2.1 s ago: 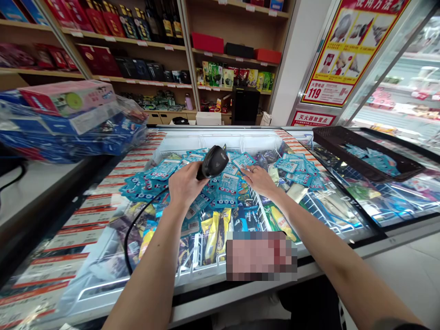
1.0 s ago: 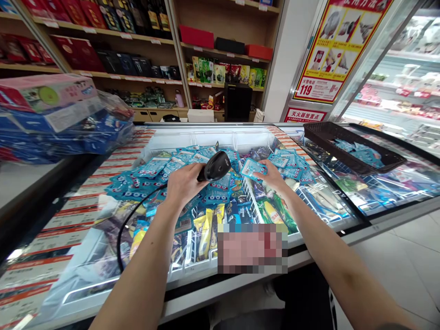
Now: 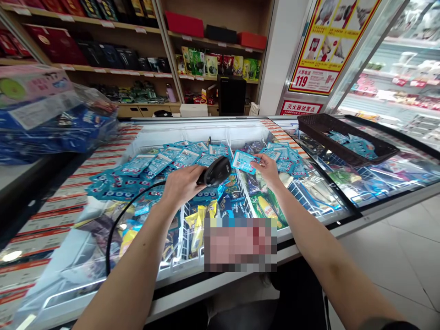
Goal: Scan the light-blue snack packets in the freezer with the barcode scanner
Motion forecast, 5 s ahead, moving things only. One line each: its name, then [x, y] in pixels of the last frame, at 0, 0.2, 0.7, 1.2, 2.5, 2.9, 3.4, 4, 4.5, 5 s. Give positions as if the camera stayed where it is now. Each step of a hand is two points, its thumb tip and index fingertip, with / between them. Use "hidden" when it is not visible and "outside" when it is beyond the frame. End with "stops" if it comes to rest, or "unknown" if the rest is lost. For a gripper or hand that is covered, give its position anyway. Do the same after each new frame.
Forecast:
black corded barcode scanner: [216, 171] [216, 171] [218, 172] [218, 173] [202, 167] [194, 165] [192, 164] [194, 166] [198, 168] [203, 170]
light-blue snack packet: [244, 162] [244, 162] [245, 162] [244, 161] [266, 156] [263, 159] [263, 159] [263, 159] hidden hidden
light-blue snack packet: hidden hidden hidden hidden hidden [216, 151] [216, 151] [234, 158] [242, 154] [242, 157]
left hand: [204, 182]/[207, 171] [205, 182]/[207, 171] [206, 183]/[208, 172] [208, 183]/[209, 173] [192, 179]/[192, 167] [184, 178]/[183, 167] [183, 177]/[180, 167] [184, 178]/[182, 168] [189, 180]/[187, 170] [194, 181]/[193, 171]
right hand: [252, 162]/[253, 158] [252, 162]/[253, 158] [253, 162]/[254, 158] [253, 162]/[254, 158] [261, 162]/[260, 159] [246, 167]/[245, 158] [230, 164]/[223, 152] [235, 159]/[235, 159] [247, 159]/[247, 153] [253, 154]/[251, 149]

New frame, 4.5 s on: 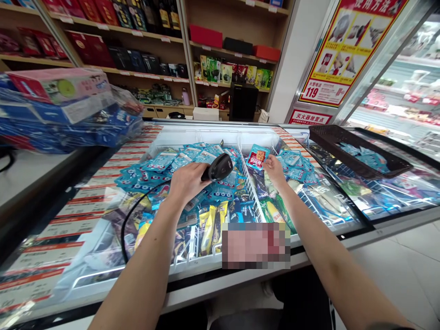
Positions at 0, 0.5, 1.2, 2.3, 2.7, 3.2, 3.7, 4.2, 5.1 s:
light-blue snack packet: [258, 158] [258, 161] [259, 160] [257, 159] [257, 159] [257, 159] [260, 160] [273, 160] [277, 161]
right hand: [262, 163]/[263, 158] [269, 159]/[267, 154] [264, 163]/[259, 161] [260, 165]/[263, 152] [259, 166]/[263, 153] [259, 166]/[262, 153] [260, 165]/[265, 153] [275, 163]/[274, 159] [238, 179]/[240, 168]

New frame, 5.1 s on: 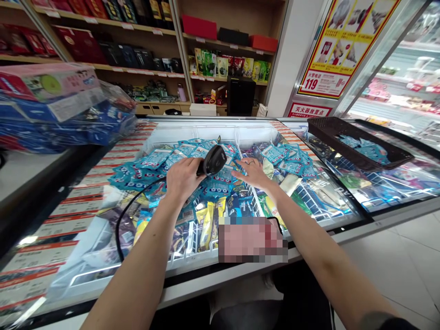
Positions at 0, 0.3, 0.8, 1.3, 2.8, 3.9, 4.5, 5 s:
black corded barcode scanner: [213, 160] [212, 159] [214, 160] [217, 164] [220, 167] [212, 161] [208, 155] [215, 167]
light-blue snack packet: [239, 168] [237, 169] [246, 155] [245, 156] [242, 159] [267, 159] [267, 162] hidden
light-blue snack packet: [221, 182] [221, 182] [221, 182] [221, 182] [221, 182] [221, 182] [226, 178] [246, 158]
left hand: [205, 173]/[203, 163] [204, 172]/[202, 162] [206, 172]/[204, 163] [209, 175]/[207, 165] [210, 178]/[211, 168] [204, 173]/[203, 163] [202, 169]/[197, 159] [206, 178]/[205, 167]
right hand: [233, 174]/[235, 163] [230, 179]/[237, 162] [248, 160]/[250, 153] [252, 159]/[253, 151] [251, 159]/[251, 155] [253, 164]/[254, 162] [227, 191]/[231, 166] [246, 165]/[253, 149]

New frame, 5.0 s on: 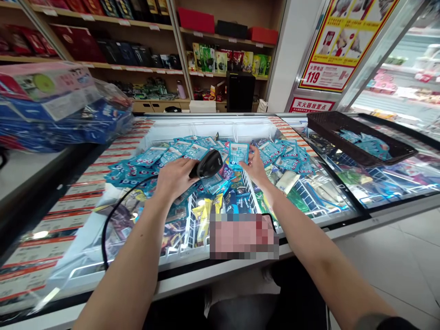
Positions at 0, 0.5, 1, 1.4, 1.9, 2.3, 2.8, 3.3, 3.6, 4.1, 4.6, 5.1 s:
black corded barcode scanner: [208, 165] [210, 166] [210, 164] [210, 164] [211, 165] [211, 164] [212, 164] [214, 165] [213, 165] [209, 161] [193, 151] [189, 150]
light-blue snack packet: [239, 155] [239, 154] [236, 153] [235, 154] [235, 154] [235, 154] [235, 154] [239, 152] [244, 152] [247, 150] [261, 152] [264, 155]
left hand: [198, 176]/[198, 165] [199, 176]/[200, 165] [200, 174]/[200, 164] [201, 175]/[201, 164] [201, 176]/[201, 164] [201, 175]/[202, 164] [202, 175]/[202, 164] [203, 176]/[204, 164] [202, 177]/[203, 164] [199, 173]/[198, 162] [188, 166]/[182, 156] [187, 164]/[179, 156]
right hand: [239, 162]/[247, 146] [243, 159]/[245, 150] [244, 157]/[244, 149] [244, 158]/[243, 150] [243, 158]/[243, 149] [244, 158]/[242, 150] [243, 158]/[243, 150] [247, 156]/[246, 148] [252, 155]/[252, 146] [256, 154]/[255, 144] [256, 157]/[255, 150] [232, 170]/[231, 162]

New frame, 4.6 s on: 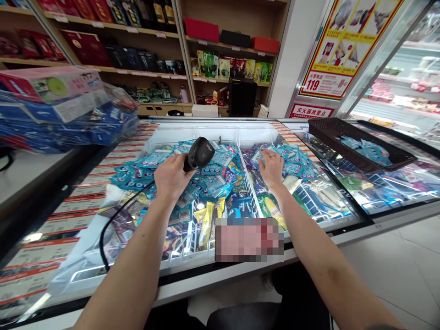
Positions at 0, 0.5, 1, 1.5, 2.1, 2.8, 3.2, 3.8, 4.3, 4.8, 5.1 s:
black corded barcode scanner: [199, 154] [196, 152] [195, 153] [198, 154] [211, 161] [217, 168] [218, 168] [220, 170] [220, 172] [215, 169] [211, 169]
light-blue snack packet: hidden [221, 158] [226, 160] [241, 165] [239, 171] [246, 158] [247, 158] [245, 158] [248, 160] [258, 161] [263, 163]
left hand: [194, 168]/[189, 159] [193, 167]/[185, 158] [193, 167]/[184, 158] [193, 168]/[188, 159] [202, 174]/[199, 164] [208, 179]/[208, 168] [209, 179]/[208, 169] [209, 180]/[210, 169] [209, 182]/[211, 171] [205, 180]/[205, 169] [201, 180]/[202, 169]
right hand: [261, 160]/[259, 154] [237, 173]/[235, 165] [233, 174]/[232, 168] [245, 166]/[240, 162] [242, 170]/[244, 160] [254, 159]/[259, 158] [255, 159]/[260, 157] [254, 158]/[259, 157] [257, 159]/[257, 157] [260, 165]/[263, 159] [261, 170]/[258, 164]

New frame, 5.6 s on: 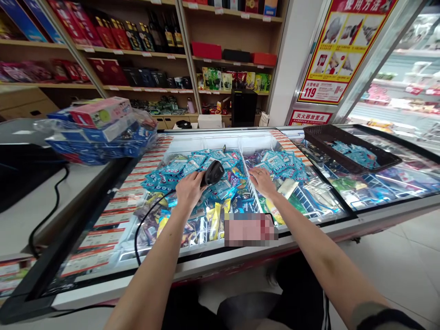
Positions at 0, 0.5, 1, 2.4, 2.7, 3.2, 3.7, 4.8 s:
black corded barcode scanner: [213, 173] [212, 176] [213, 178] [229, 179] [229, 178] [213, 176] [206, 176] [207, 167]
light-blue snack packet: [233, 181] [233, 184] [241, 177] [248, 170] [248, 170] [253, 169] [263, 169] [262, 168]
left hand: [207, 184]/[206, 174] [206, 185]/[205, 177] [208, 186]/[207, 178] [222, 186]/[220, 179] [222, 187]/[221, 179] [207, 186]/[206, 178] [201, 185]/[198, 177] [201, 177]/[198, 171]
right hand: [251, 177]/[247, 172] [237, 182]/[240, 180] [238, 184]/[242, 169] [254, 171]/[254, 161] [254, 171]/[254, 163] [258, 174]/[255, 167] [257, 175]/[255, 174] [232, 175]/[230, 172]

